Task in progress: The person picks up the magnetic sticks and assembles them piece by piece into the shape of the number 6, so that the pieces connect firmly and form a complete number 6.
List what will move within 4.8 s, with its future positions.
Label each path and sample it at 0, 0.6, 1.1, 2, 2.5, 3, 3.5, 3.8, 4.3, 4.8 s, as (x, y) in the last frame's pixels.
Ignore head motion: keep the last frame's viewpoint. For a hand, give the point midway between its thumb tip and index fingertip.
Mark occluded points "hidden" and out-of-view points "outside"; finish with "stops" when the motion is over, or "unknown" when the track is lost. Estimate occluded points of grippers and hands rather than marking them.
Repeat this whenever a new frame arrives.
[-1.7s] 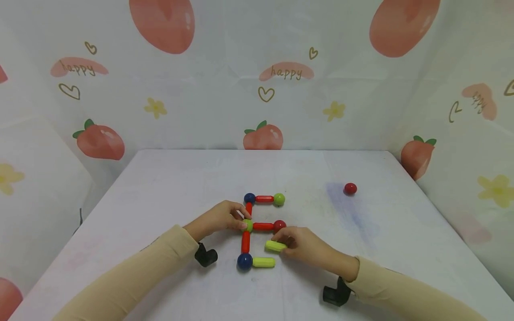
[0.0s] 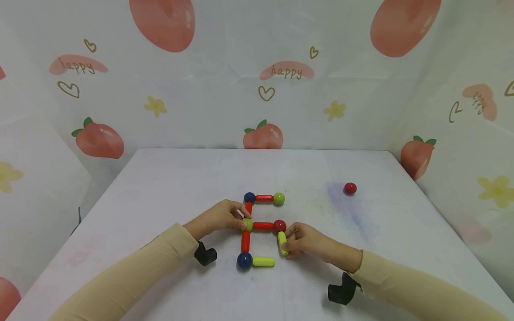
right hand: (282, 244) (281, 246) (281, 247) (284, 243) (312, 199) (341, 176) (347, 179) (346, 184) stops

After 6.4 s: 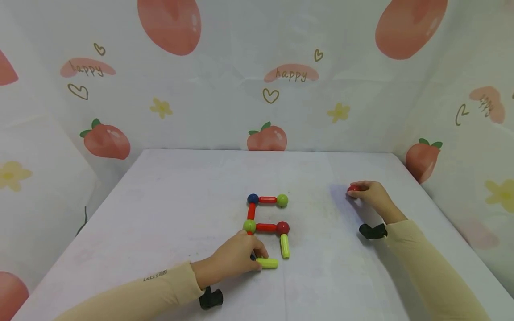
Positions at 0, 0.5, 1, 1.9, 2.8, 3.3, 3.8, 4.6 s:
red magnetic ball: (353, 191) (326, 195) (299, 231) (290, 263) stops
right hand: (348, 190) (322, 195) (295, 231) (283, 268) (280, 267) (285, 251) (284, 248) (282, 248)

